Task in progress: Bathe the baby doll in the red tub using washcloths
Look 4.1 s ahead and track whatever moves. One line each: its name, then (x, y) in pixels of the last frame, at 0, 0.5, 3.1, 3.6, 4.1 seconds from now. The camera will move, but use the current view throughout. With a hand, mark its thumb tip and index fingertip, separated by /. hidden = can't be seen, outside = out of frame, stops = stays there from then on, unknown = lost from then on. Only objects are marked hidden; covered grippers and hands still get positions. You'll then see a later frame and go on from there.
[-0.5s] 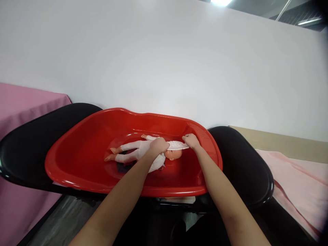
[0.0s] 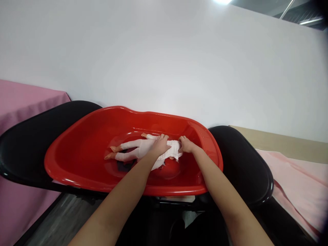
white patterned washcloth: (173, 149) (172, 150) (174, 149) (174, 148) (174, 142)
left hand: (169, 148)/(170, 141) (171, 158)/(172, 142) unknown
right hand: (179, 154)/(176, 144) (175, 160)/(169, 143) (175, 156)/(171, 143) (179, 160)/(173, 144) (179, 145)/(175, 142)

